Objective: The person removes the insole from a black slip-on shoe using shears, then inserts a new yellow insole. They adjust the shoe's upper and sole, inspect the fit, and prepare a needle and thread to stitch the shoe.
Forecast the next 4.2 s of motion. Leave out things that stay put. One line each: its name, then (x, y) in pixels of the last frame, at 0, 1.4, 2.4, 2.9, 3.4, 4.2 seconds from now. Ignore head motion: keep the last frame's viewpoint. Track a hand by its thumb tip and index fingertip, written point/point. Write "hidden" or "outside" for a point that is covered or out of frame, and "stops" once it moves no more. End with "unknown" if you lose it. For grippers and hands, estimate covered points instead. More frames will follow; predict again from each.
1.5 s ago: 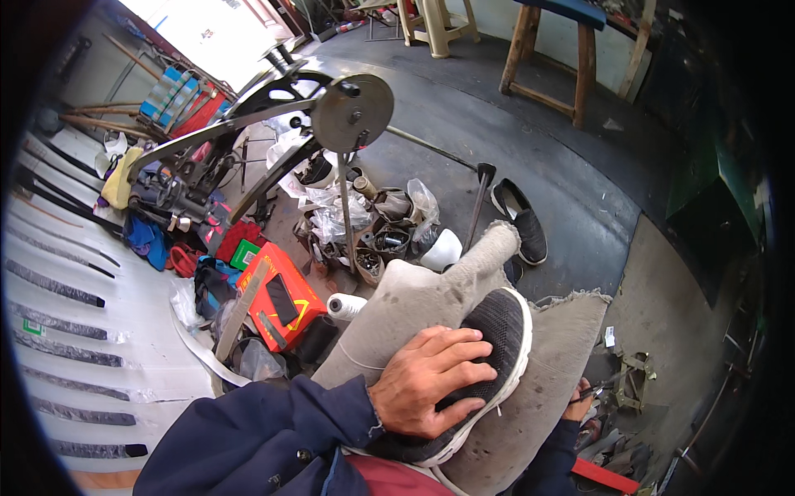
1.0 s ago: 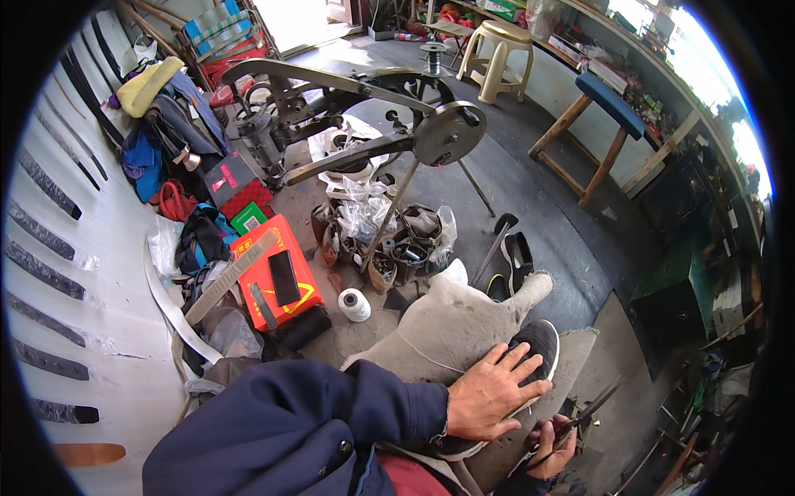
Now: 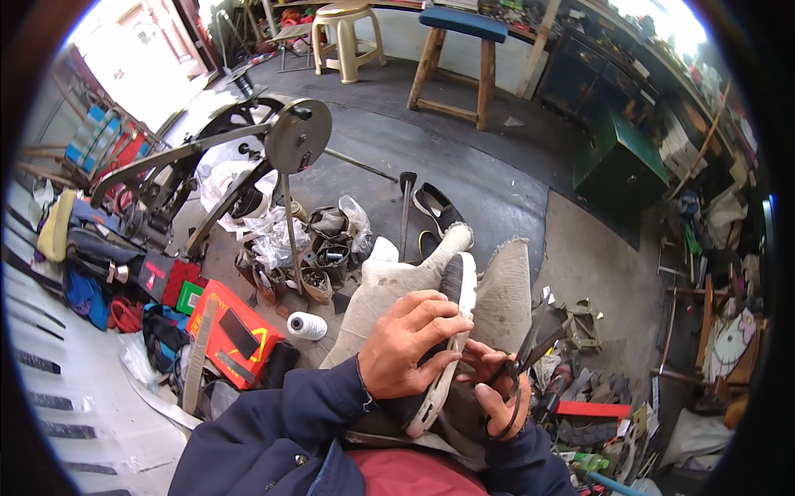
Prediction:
large metal shears: (519, 366) (473, 397) (533, 367) stops
left hand: (449, 352)/(465, 327) (440, 330)/(439, 329) (531, 350)/(529, 346) outside outside outside
right hand: (480, 388)/(487, 356) (502, 404)/(449, 437) (522, 376)/(503, 384) (529, 376)/(511, 382) stops

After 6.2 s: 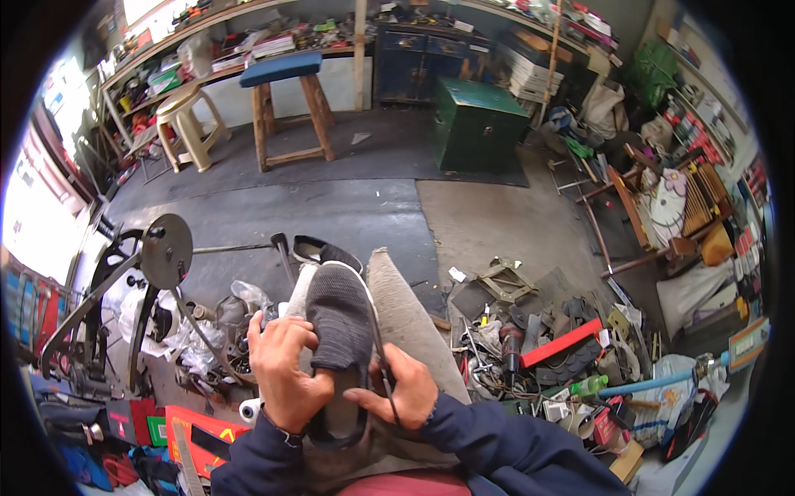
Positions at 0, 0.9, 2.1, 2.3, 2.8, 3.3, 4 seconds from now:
large metal shears: (385, 372) (433, 389) (399, 375) (399, 375) (398, 374) (413, 381) (477, 387)
piece of white thread: hidden (324, 360) (320, 375) (323, 374) (328, 377) (283, 378) (287, 372)
left hand: (319, 357)/(309, 347) (322, 362)/(312, 383) (322, 379)/(308, 401) (326, 381)/(311, 401) (332, 387)/(316, 407) (261, 382)/(255, 401) (367, 424)/(364, 398)
right hand: (347, 395)/(377, 370) (440, 387)/(421, 406) (394, 353)/(401, 399) (392, 354)/(402, 398) (391, 350)/(399, 397) (410, 398)/(420, 412) (459, 390)/(467, 396)

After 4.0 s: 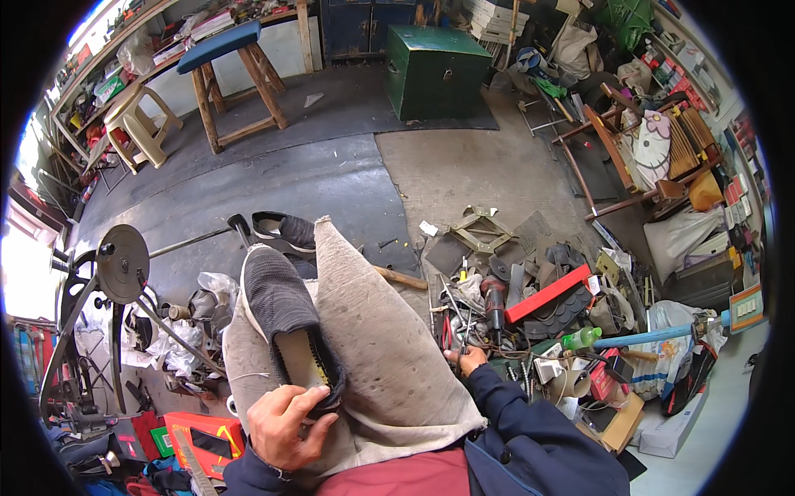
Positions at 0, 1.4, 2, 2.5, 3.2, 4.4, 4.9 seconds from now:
black slip-on shoe with white sole: (289, 329) (301, 320) (213, 275) (296, 237) (364, 230) stops
gray lap cloth: (360, 366) (360, 366) (360, 366) (386, 336) (368, 347) (198, 428) outside
left hand: (335, 416)/(325, 390) (324, 423)/(307, 412) (209, 293)/(215, 291) (311, 260)/(309, 257) (242, 288)/(230, 256) (302, 431)/(281, 441) outside
right hand: (445, 353)/(454, 357) (473, 329)/(476, 329) (472, 299)/(478, 282) (461, 323)/(456, 317) (468, 296)/(462, 278) (309, 288)/(309, 263) (312, 262)/(316, 241)

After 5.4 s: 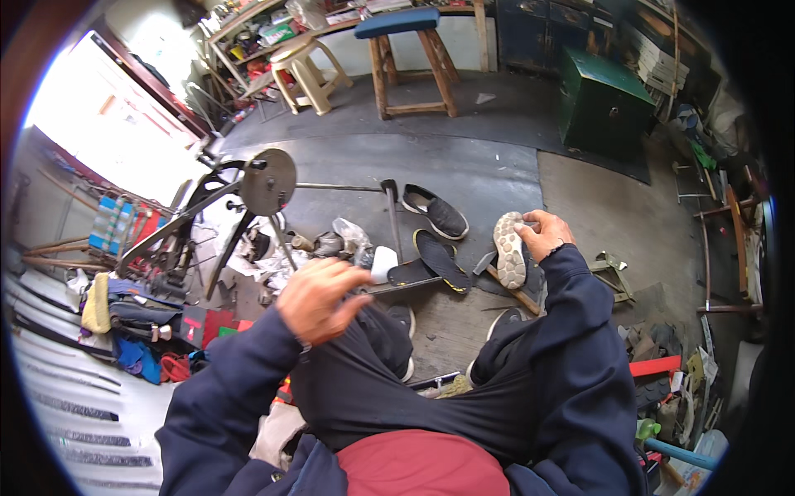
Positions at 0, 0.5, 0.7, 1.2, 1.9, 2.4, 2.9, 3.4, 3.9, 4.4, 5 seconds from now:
black slip-on shoe with white sole: (509, 249) (509, 249) (511, 249) (489, 247) (476, 245) stops
black insole with yellow underside: (410, 273) (410, 273) (410, 273) (410, 273) (410, 273) (410, 273) (409, 276) (431, 262) (429, 253) (480, 256) (448, 255)
left hand: (364, 302)/(367, 283) (452, 367)/(471, 353) (452, 345)/(464, 335) (456, 345)/(463, 338) (460, 347)/(465, 340) (455, 347)/(461, 340) (445, 339)/(442, 331) (456, 357)/(460, 349) (467, 348)/(475, 335) (473, 308)/(467, 301) (458, 283)/(459, 296)
right hand: (518, 227)/(526, 220) (543, 275)/(553, 272) (546, 277)/(556, 277) (520, 263)/(525, 266) (465, 292)/(469, 284) (456, 277)/(464, 267) (409, 273)/(415, 269) (434, 273)/(434, 274) (455, 268)/(453, 254) (510, 273)/(505, 260) (455, 309)/(463, 292)

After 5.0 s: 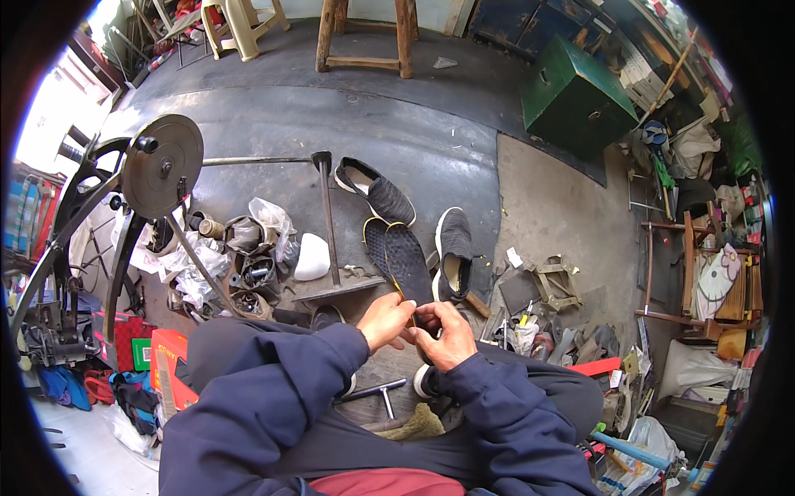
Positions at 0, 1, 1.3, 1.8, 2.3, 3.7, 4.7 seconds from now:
black insole with yellow underside: (407, 270) (465, 293) (462, 290) (459, 273) (459, 267) (465, 273) (475, 281)
left hand: (415, 301)/(412, 311) (434, 321)/(421, 320) (435, 325)/(424, 323) (434, 332)/(424, 330) (431, 340)/(424, 335) (435, 347)/(426, 338) (433, 348)/(426, 338)
right hand: (413, 332)/(421, 310) (468, 315)/(477, 307) (461, 299)/(470, 290) (457, 276)/(468, 268) (451, 271)/(465, 261) (465, 285)/(465, 275) (478, 284)/(482, 281)

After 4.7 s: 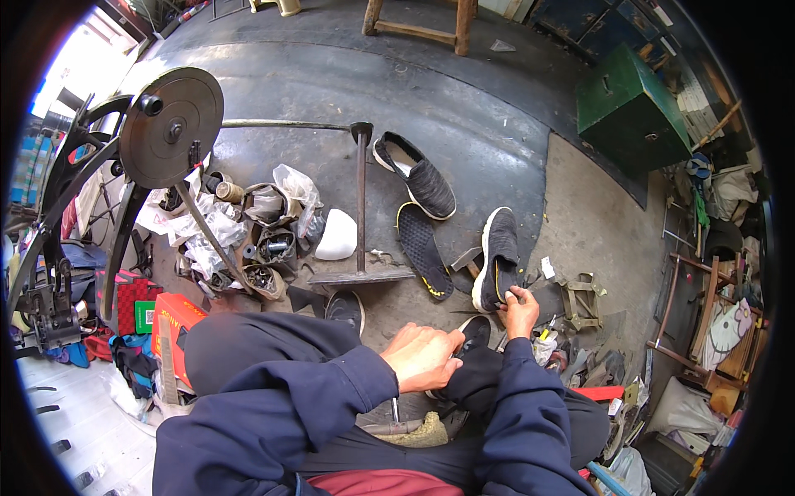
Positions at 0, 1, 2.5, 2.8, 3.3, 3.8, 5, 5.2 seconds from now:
black slip-on shoe with white sole: (498, 259) (496, 261) (495, 260) (488, 216) (444, 249) (466, 262) (487, 247) (489, 242)
black insole with yellow underside: (504, 285) (500, 285) (505, 279) (499, 251) (464, 314) hidden hidden hidden
left hand: (458, 363)/(451, 350) (457, 362)/(451, 348) (458, 356)/(452, 341) (466, 295)/(441, 253) (448, 314)/(448, 263) (450, 320)/(455, 268) (432, 315)/(421, 324) (433, 311)/(427, 307)
right hand: (507, 290)/(511, 287) (502, 293)/(504, 292) (500, 297)/(501, 295) (505, 272)/(502, 273) (463, 343)/(472, 291) (448, 328)/(461, 289) (440, 311)/(461, 276) (448, 309)/(464, 274)

